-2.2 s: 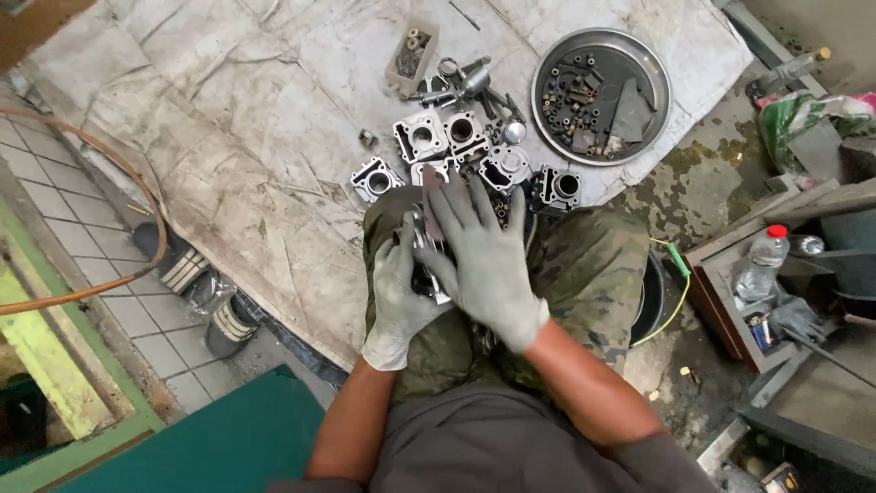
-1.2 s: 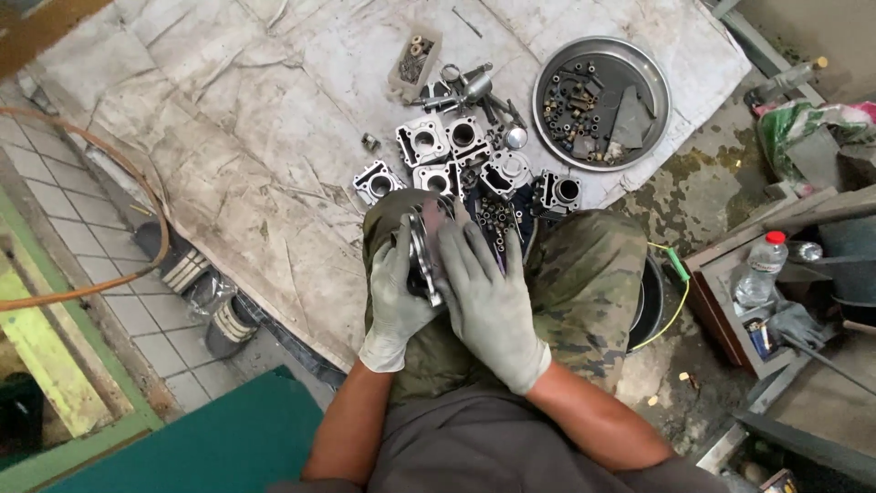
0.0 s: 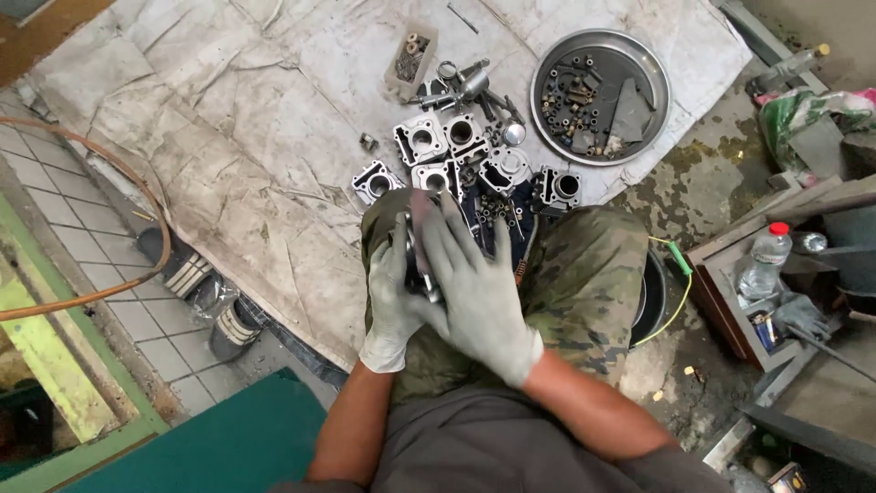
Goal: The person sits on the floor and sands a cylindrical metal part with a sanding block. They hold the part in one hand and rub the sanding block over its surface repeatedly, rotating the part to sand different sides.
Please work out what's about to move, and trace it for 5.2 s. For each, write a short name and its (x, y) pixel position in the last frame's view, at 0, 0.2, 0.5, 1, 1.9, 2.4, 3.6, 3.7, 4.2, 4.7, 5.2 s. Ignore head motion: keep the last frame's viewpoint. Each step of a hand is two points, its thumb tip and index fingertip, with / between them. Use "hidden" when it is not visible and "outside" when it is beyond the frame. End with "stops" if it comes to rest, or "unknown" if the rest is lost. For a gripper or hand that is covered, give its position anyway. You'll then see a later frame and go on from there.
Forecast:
finned metal engine cylinder: (430, 252) (430, 250) (428, 251) (430, 258) (380, 262) (374, 271) (386, 261) (385, 262) (382, 257) (382, 255) (385, 247)
reddish sanding block: (423, 230) (427, 235) (425, 236) (430, 216) (375, 252) (375, 277) (384, 242) (380, 240) (372, 220) (378, 217) (391, 225)
left hand: (466, 321)/(401, 217) (467, 292)/(398, 213) (450, 282)/(395, 215) (454, 287)/(412, 225) (406, 283)/(337, 240) (428, 315)/(334, 239) (400, 273)/(349, 231) (405, 276)/(351, 232) (399, 270)/(346, 229) (416, 281)/(344, 228) (400, 272)/(346, 228)
right hand: (399, 305)/(425, 220) (405, 311)/(428, 229) (404, 328)/(424, 233) (410, 278)/(435, 205) (354, 333)/(368, 236) (356, 354)/(371, 266) (401, 284)/(386, 220) (403, 285)/(390, 218) (363, 292)/(382, 208) (360, 279)/(390, 191) (372, 294)/(394, 201)

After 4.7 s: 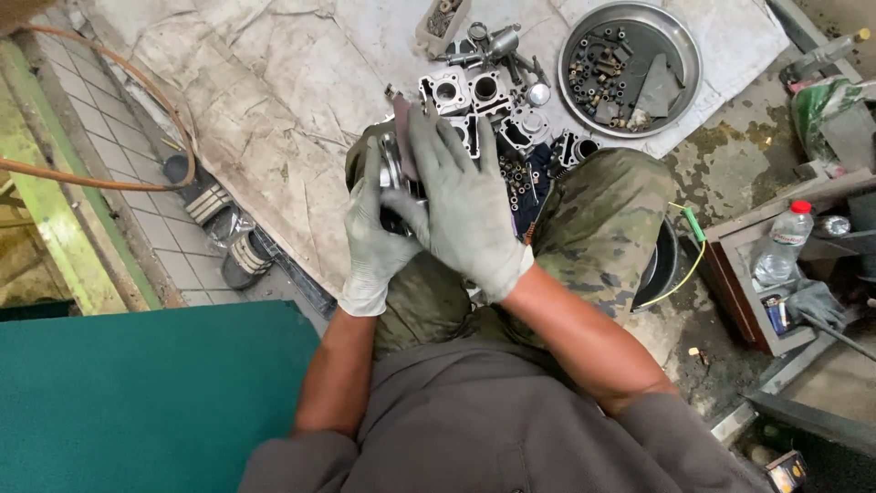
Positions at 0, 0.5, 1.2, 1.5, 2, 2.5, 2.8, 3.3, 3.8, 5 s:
finned metal engine cylinder: (405, 183) (408, 177) (418, 176) (430, 180) (428, 177) (436, 180) (442, 179) (440, 185) (440, 187) (426, 171)
reddish sanding block: (405, 136) (416, 145) (419, 163) (436, 192) (428, 169) (443, 151) (461, 176) (452, 164) (432, 155) (443, 127)
left hand: (434, 218)/(372, 147) (420, 208)/(373, 147) (409, 193)/(396, 149) (446, 215)/(395, 144) (451, 212)/(405, 147) (454, 204)/(407, 144) (453, 211)/(405, 144) (462, 221)/(411, 144) (469, 225)/(407, 146) (470, 238)/(401, 122)
right hand: (382, 196)/(419, 111) (392, 215)/(422, 117) (403, 219)/(426, 136) (418, 255)/(442, 177) (401, 235)/(434, 155) (422, 204)/(456, 128) (438, 239)/(469, 161) (434, 220)/(462, 148) (416, 208)/(437, 136) (424, 172)/(441, 115)

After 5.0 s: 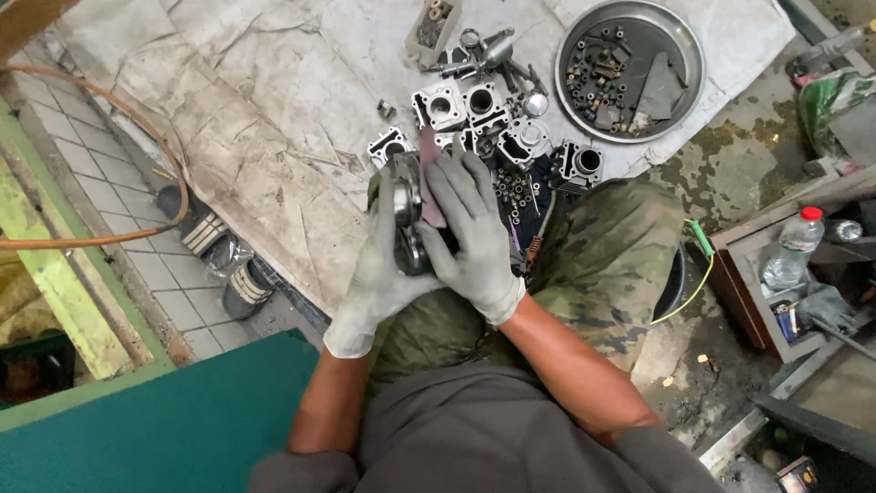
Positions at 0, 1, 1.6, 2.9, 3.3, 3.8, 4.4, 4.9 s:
finned metal engine cylinder: (416, 215) (420, 230) (423, 228) (430, 247) (432, 250) (421, 221) (418, 233) (419, 236)
reddish sanding block: (430, 178) (409, 191) (430, 215) (440, 202) (444, 197) (422, 171) (428, 222) (421, 203)
left hand: (464, 278)/(388, 168) (469, 260)/(390, 194) (443, 259)/(371, 191) (464, 280)/(402, 220) (464, 297)/(398, 228) (471, 268)/(391, 194) (433, 279)/(380, 204) (454, 266)/(382, 209)
right hand: (413, 222)/(426, 169) (389, 221)/(407, 162) (410, 296)/(427, 215) (430, 267)/(434, 206) (427, 254)/(429, 198) (424, 193)/(415, 164) (410, 271)/(423, 212) (402, 260)/(415, 190)

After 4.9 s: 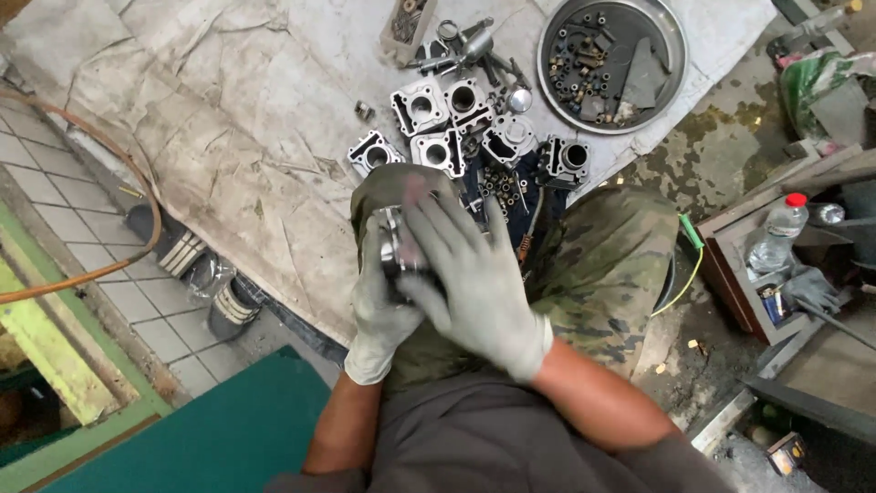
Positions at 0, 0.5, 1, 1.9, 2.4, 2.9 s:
reddish sanding block: (413, 222) (426, 222) (426, 217) (430, 226) (417, 216) (430, 212)
left hand: (449, 280)/(368, 223) (434, 278)/(374, 222) (455, 283)/(379, 220) (440, 280)/(379, 223) (433, 284)/(370, 217) (469, 296)/(394, 203)
right hand: (396, 284)/(406, 207) (412, 282)/(419, 210) (396, 258)/(418, 182) (401, 292)/(421, 207) (404, 272)/(411, 200) (438, 220)/(423, 201)

